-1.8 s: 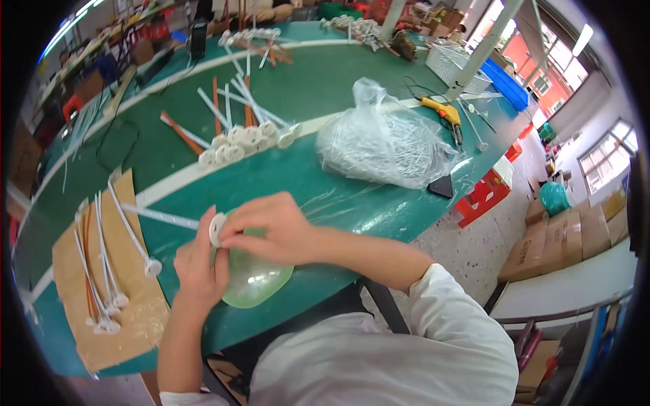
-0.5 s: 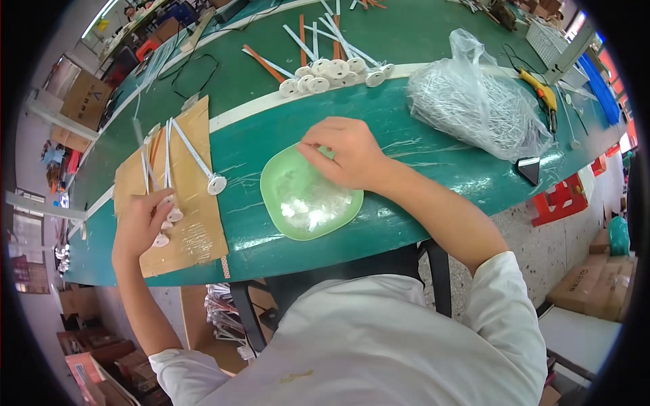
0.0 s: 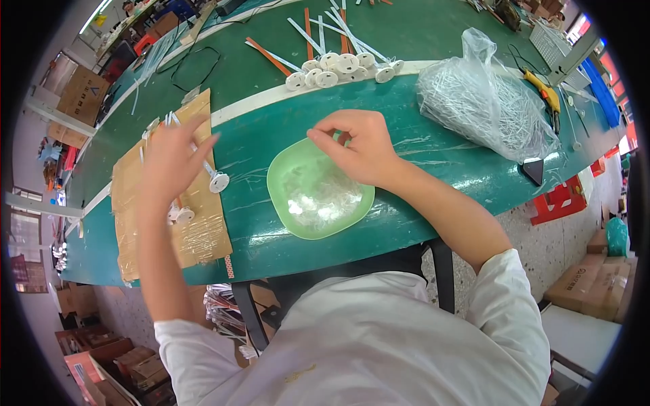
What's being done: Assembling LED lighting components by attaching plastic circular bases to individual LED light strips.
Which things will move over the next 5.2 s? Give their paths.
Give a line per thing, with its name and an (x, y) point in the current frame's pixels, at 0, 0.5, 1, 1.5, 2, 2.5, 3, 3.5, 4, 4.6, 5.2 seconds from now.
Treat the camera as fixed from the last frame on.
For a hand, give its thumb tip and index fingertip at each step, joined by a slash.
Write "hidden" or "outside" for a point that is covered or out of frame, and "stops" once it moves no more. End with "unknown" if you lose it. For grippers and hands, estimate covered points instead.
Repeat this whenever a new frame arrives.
orange-backed LED strip with round white base: (275, 62) (276, 64) (298, 113) (273, 118) (270, 128) (255, 120) (251, 119) (256, 120) (259, 117) (239, 132) (239, 134)
left hand: (216, 140)/(210, 118) (287, 89)/(291, 75) (312, 169)/(311, 129) (311, 176)/(315, 151) (310, 161)/(309, 142) (298, 142)/(287, 128) (292, 139)/(282, 127) (293, 138)/(285, 125) (288, 136)/(283, 101) (289, 144)/(284, 101) (281, 155)/(279, 115)
right hand: (317, 137)/(318, 137) (316, 129)/(317, 126) (308, 160)/(305, 148) (313, 172)/(300, 162) (307, 159)/(296, 157) (330, 175)/(316, 167) (326, 198)/(317, 190) (322, 191)/(316, 186) (318, 161)/(310, 160) (318, 136)/(314, 130) (314, 153)/(306, 142)

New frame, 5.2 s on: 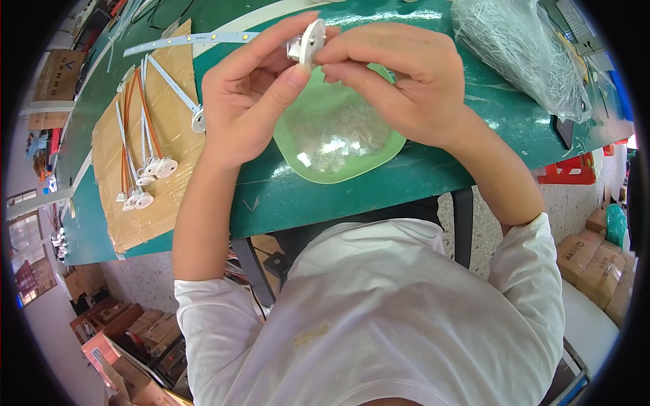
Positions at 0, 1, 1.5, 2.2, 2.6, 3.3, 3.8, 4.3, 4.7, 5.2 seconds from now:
orange-backed LED strip with round white base: (225, 38) (212, 4) (122, 148) hidden hidden hidden hidden hidden hidden hidden
white LED strip with round white base: hidden outside outside outside outside (271, 16) (262, 15) (249, 2) (215, 24) (232, 20)
left hand: (287, 71)/(283, 22) (274, 42)/(274, 13) (135, 179)/(134, 166) (311, 16)/outside (318, 5)/outside (313, 78)/(318, 46) (310, 78)/(314, 47) (309, 69)/(311, 31) (281, 54)/(278, 31) (298, 59)/(296, 36)
right hand: (336, 64)/(326, 49) (344, 65)/(321, 32) (330, 78)/(325, 69) (328, 89)/(326, 81) (325, 81)/(321, 73) (320, 72)/(323, 51) (326, 66)/(327, 51) (330, 67)/(323, 55) (331, 149)/(316, 119) (330, 144)/(322, 140)

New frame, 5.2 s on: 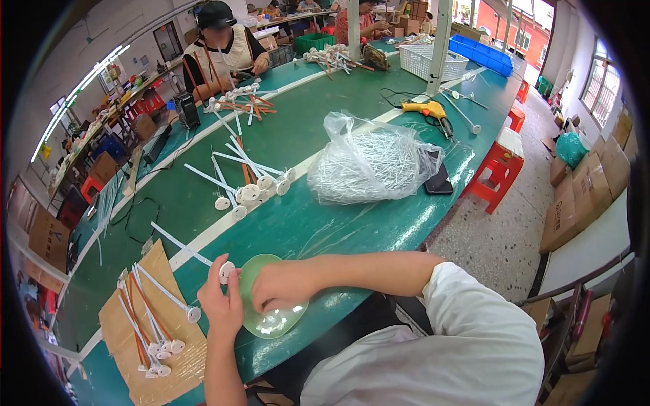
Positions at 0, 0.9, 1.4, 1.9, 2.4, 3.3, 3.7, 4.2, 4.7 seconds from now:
white LED strip with round white base: (192, 252) (203, 257) (202, 257) (202, 257) (209, 260) (197, 266) (197, 255) (153, 249) (148, 305)
left hand: (236, 271)/(230, 256) (242, 274)/(226, 255) (242, 275)/(226, 258) (240, 274)/(222, 257) (241, 278)/(226, 248) (237, 279)/(231, 251) (248, 280)/(238, 256) (181, 287)/(185, 269) (173, 325)/(170, 320)
right hand: (276, 314)/(271, 313) (250, 269)/(247, 263) (250, 270)/(248, 264) (250, 271)/(249, 265) (255, 270)/(252, 270) (254, 275)/(247, 273) (254, 283)/(247, 277) (251, 252)/(248, 250) (248, 267)/(246, 266)

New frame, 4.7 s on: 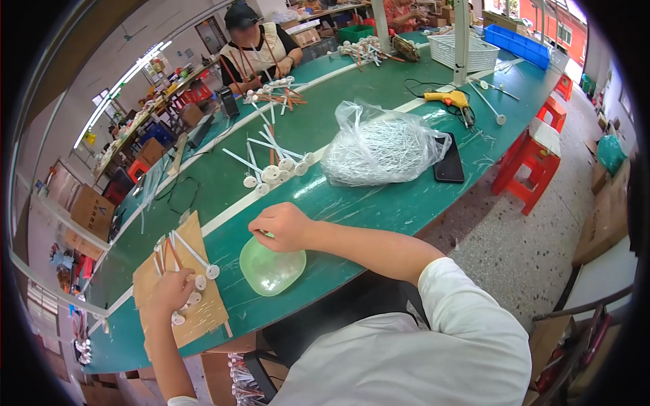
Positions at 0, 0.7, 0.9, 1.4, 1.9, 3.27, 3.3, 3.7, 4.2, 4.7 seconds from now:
white LED strip with round white base: (177, 262) (177, 278) stops
white LED strip with round white base: (246, 163) (246, 163) (246, 163) (246, 163) (243, 174) (233, 212) (235, 215) (222, 216) stops
left hand: (194, 279)/(193, 276) (241, 238)/(239, 243) (233, 246)/(233, 249) (234, 234)/(230, 239) (232, 218)/(237, 217) (264, 242)/(253, 212) (268, 245)/(260, 217) (258, 241)/(253, 220) (261, 243)/(258, 222) (258, 234)/(256, 223)
right hand: (260, 232)/(258, 230) (273, 251)/(267, 250) (264, 241)/(256, 241) (281, 171)/(273, 168) (254, 205)/(245, 204) (260, 232)/(253, 229) (260, 233)/(253, 230) (256, 235)/(255, 225) (256, 240)/(253, 230) (256, 234)/(254, 229)

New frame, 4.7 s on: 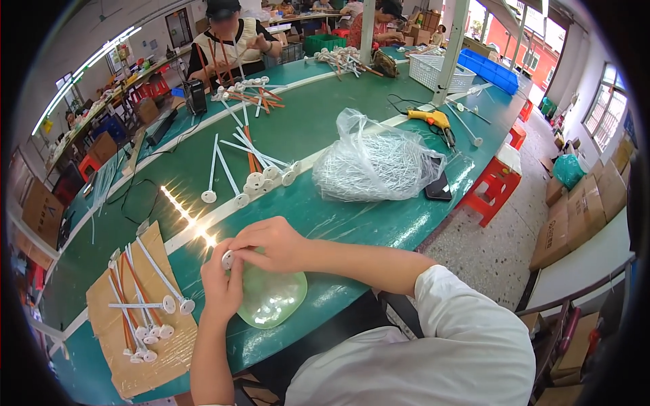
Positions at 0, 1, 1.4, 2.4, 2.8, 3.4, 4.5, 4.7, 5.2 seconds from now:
white LED strip with round white base: (196, 226) (190, 230) (187, 231) (199, 231) (201, 230) (187, 231) (159, 273) (183, 267) (173, 272)
left hand: (242, 254)/(238, 240) (240, 260)/(231, 251) (238, 258)/(228, 251) (234, 269)/(220, 257) (234, 265)/(220, 254) (226, 258)/(213, 255) (236, 259)/(221, 226) (237, 263)/(224, 232) (241, 263)/(238, 239)
right hand: (242, 256)/(239, 249) (284, 302)/(272, 296) (273, 293)/(263, 290) (245, 277)/(249, 263) (240, 269)/(245, 257) (238, 258)/(238, 250) (246, 257)/(241, 253) stops

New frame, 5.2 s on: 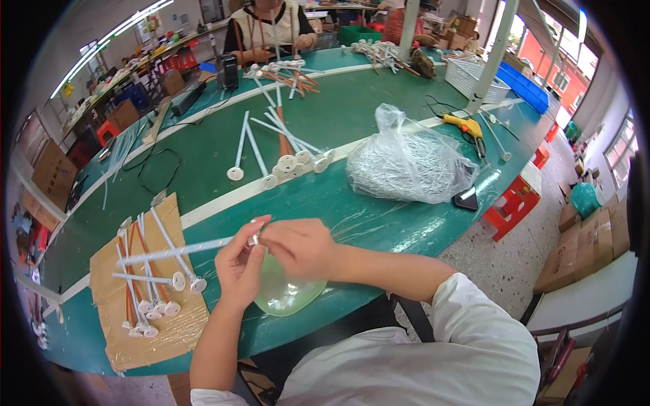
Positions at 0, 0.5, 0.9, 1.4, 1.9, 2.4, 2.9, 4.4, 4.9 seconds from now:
white LED strip with round white base: (191, 249) (183, 234) (132, 271) hidden hidden hidden hidden hidden hidden
white LED strip with round white base: (241, 146) (241, 146) (241, 146) (241, 146) (241, 146) (240, 154) (241, 187) (242, 202) (235, 199)
left hand: (266, 247)/(267, 223) (263, 235)/(265, 212) (157, 279)/(153, 267) (188, 284)/(179, 281) (232, 182)/(228, 162) (256, 208)/(251, 190) (263, 248)/(243, 227) (253, 234)/(256, 219) (247, 228)/(245, 213)
right hand: (274, 241)/(269, 237) (274, 230)/(271, 227) (274, 241)/(274, 239) (270, 249)/(274, 242) (271, 253)/(280, 249) (273, 216)/(278, 202) (270, 246)/(267, 238) (270, 231)/(265, 226) (295, 247)/(288, 241)

